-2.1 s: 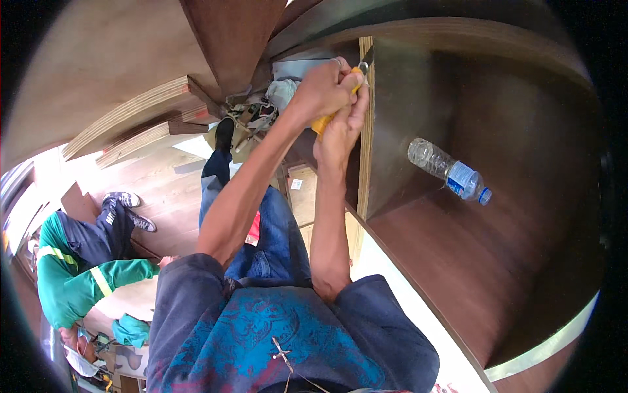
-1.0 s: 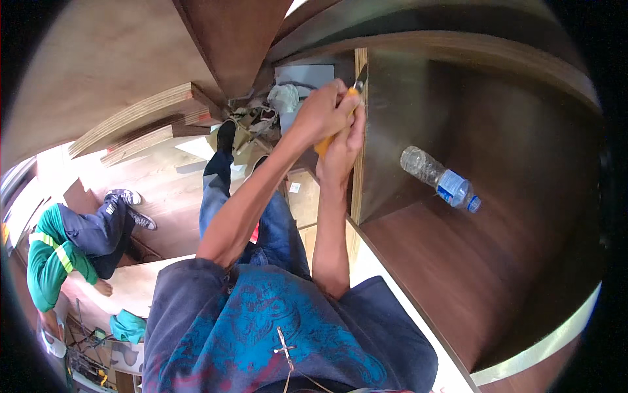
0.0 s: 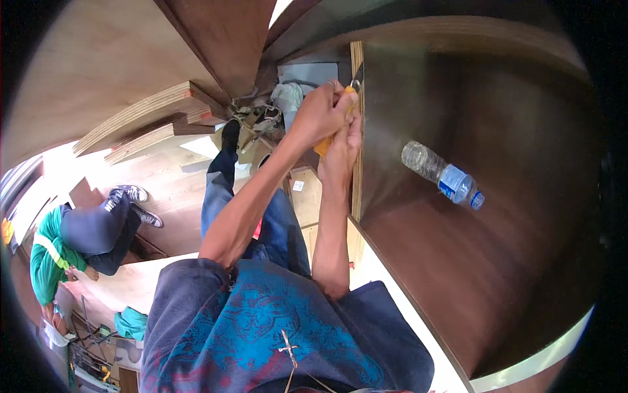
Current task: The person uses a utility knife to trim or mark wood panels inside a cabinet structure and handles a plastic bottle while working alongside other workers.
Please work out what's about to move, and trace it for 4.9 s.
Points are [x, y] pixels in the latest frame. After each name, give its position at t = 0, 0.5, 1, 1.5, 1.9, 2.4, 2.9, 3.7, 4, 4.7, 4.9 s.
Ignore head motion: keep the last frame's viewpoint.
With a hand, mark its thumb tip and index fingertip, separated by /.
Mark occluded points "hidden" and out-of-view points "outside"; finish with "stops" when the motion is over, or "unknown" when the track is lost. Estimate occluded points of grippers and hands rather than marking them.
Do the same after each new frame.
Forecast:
yellow utility knife: [339, 109] [338, 107] [345, 109] [344, 118] [344, 120] [342, 127] [345, 130] [336, 147] [344, 140] [319, 126] [312, 123]
left hand: [354, 97]/[339, 101] [353, 93]/[343, 103] [354, 97]/[344, 106] [356, 103]/[344, 113] [357, 105]/[344, 114] [356, 113]/[343, 123] [357, 114]/[346, 122] [345, 134]/[334, 144] [336, 111]/[321, 108] [375, 83]/[358, 52] [372, 85]/[362, 56]
right hand: [345, 113]/[344, 98] [347, 109]/[337, 91] [349, 113]/[342, 96] [348, 121]/[342, 104] [349, 124]/[342, 105] [350, 128]/[343, 111] [351, 131]/[343, 114] [342, 151]/[332, 135] [343, 151]/[334, 133] [315, 162]/[316, 152] [294, 144]/[293, 140]

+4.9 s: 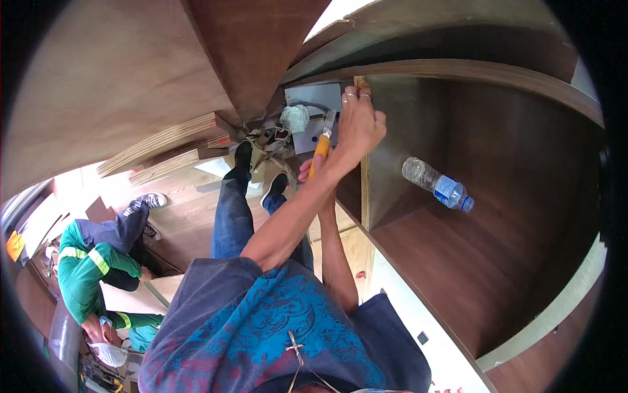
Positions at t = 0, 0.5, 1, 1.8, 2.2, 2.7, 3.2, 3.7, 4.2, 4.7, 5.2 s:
yellow utility knife: [323, 145] [333, 130] [332, 117] [341, 111] [340, 112] [336, 134] [336, 137] [332, 173] [316, 175] [308, 114] [299, 119]
left hand: [372, 112]/[362, 86] [325, 109]/[323, 102] [328, 110]/[330, 103] [338, 104]/[340, 100] [339, 106]/[342, 103] [339, 120]/[342, 115] [337, 135]/[337, 128] [300, 136]/[301, 126] unknown
right hand: [309, 165]/[307, 161] [335, 132]/[326, 123] [337, 117]/[329, 108] [344, 116]/[337, 104] [344, 116]/[336, 106] [343, 130]/[336, 120] [342, 141]/[327, 136] [322, 178]/[325, 170] [326, 165]/[313, 168] [321, 114]/[310, 104] [311, 119]/[300, 115]

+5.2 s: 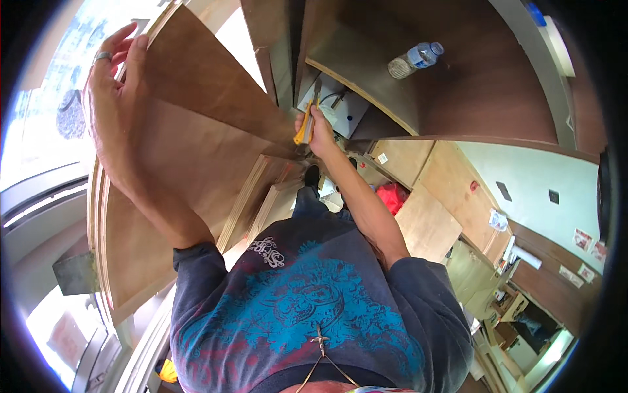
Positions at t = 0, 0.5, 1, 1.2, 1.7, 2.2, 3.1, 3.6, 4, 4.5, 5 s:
yellow utility knife: [309, 113] [367, 173] [369, 148] [383, 142] [411, 161] [429, 143] [419, 119] [411, 107] [409, 105] [411, 106] [419, 109]
clear plastic bottle with blue label: [414, 61] [414, 61] [414, 61] [414, 61] [407, 52] [395, 60] [365, 63] [374, 60] [376, 55] [376, 55] [380, 63]
left hand: [141, 37]/[132, 26] [144, 37]/[140, 23] [129, 37]/[126, 22] [319, 50]/[325, 32] [410, 72]/[394, 40] [374, 64]/[386, 42] [343, 65]/[365, 51] [361, 64]/[379, 53] [360, 58]/[381, 51] [361, 59]/[383, 50] [360, 67]/[381, 52]
right hand: [315, 107]/[307, 111] [369, 168]/[362, 170] [368, 152]/[364, 144] [382, 145]/[376, 137] [412, 165]/[405, 154] [435, 154]/[426, 143] [424, 130]/[421, 120] [416, 115]/[411, 112] [416, 110]/[410, 111] [416, 109]/[408, 107] [424, 111]/[416, 110]

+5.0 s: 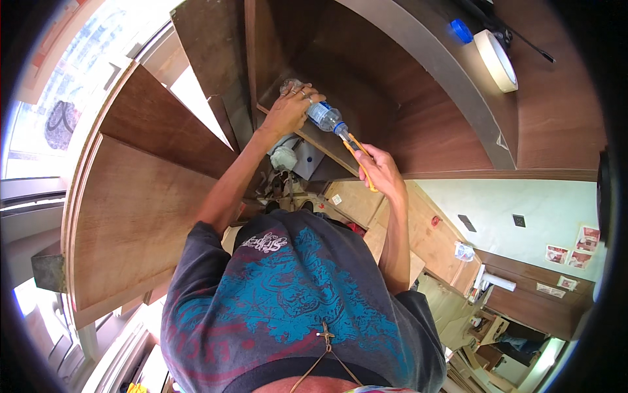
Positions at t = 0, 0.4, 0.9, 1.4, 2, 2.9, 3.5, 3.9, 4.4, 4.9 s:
yellow utility knife: [354, 150] [365, 151] [361, 151] [283, 150] [256, 145] [252, 134] [250, 134] [254, 137] [256, 133] [249, 131]
clear plastic bottle with blue label: [316, 108] [332, 107] [349, 98] stops
left hand: [303, 112]/[322, 97] [325, 114]/[333, 93] [349, 113]/[341, 91] [254, 140]/[247, 127] [158, 196]/[152, 184] [120, 197]/[117, 191] [117, 197]/[119, 193] [117, 200]/[118, 195] [116, 202]/[117, 194] [110, 186]/[109, 176]
right hand: [357, 152]/[352, 151] [368, 152]/[361, 151] [365, 153]/[359, 146] [285, 151]/[281, 151] [258, 138]/[257, 139] [253, 128]/[254, 129] [252, 128]/[253, 129] [256, 131]/[258, 130] [254, 126]/[253, 129] [248, 123]/[247, 126]

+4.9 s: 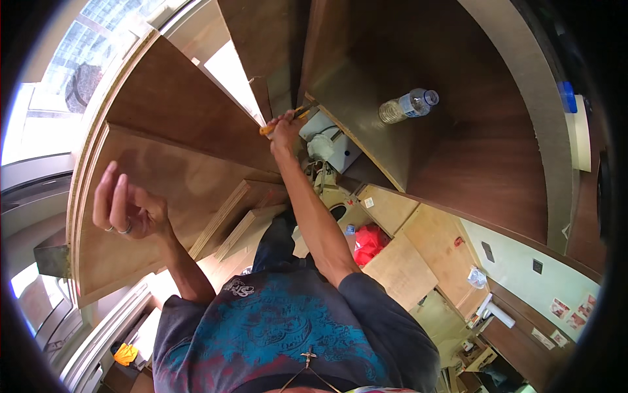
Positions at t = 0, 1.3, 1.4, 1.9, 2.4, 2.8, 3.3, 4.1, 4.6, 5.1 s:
yellow utility knife: [289, 119] [298, 126] [297, 126] [291, 117] [302, 129] [285, 118] [304, 128] [330, 144] [318, 129] [321, 123]
left hand: [119, 184]/[117, 176] [74, 115]/[58, 111] [73, 115]/[59, 108] [80, 109]/[67, 100] [77, 116]/[66, 105] [74, 122]/[62, 115] [80, 107]/[70, 97] [91, 128]/[84, 125] [307, 140]/[301, 131] [316, 124]/[312, 119]
right hand: [290, 110]/[288, 113] [292, 115]/[293, 119] [295, 116]/[296, 121] [292, 107]/[290, 112] [302, 118]/[302, 124] [290, 108]/[286, 114] [303, 119]/[304, 123] [326, 149]/[325, 151] [314, 139]/[322, 137] [317, 133]/[324, 127]

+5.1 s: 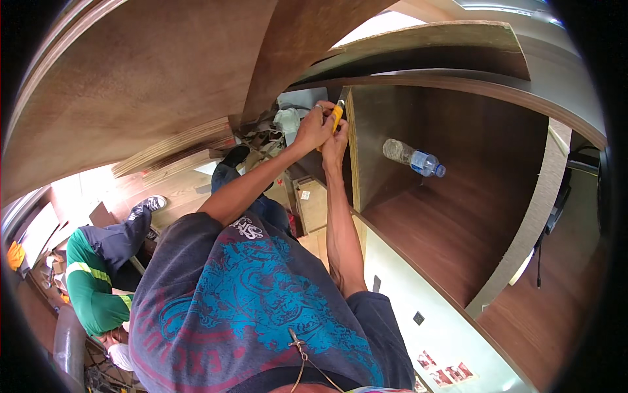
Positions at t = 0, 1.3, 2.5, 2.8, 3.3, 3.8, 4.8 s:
yellow utility knife: [336, 117] [332, 117] [344, 117] [343, 117] [344, 136] [338, 140] [340, 151]
left hand: [333, 116]/[331, 108] [328, 116]/[326, 109] [339, 116]/[339, 110] [337, 118]/[339, 112] [338, 134]/[340, 130] [335, 141]/[335, 135] [337, 150]/[336, 144]
right hand: [325, 122]/[332, 120] [321, 124]/[326, 120] [330, 122]/[335, 120] [336, 123]/[335, 124] [335, 135]/[334, 134] [329, 144]/[327, 143] [337, 150]/[333, 150]

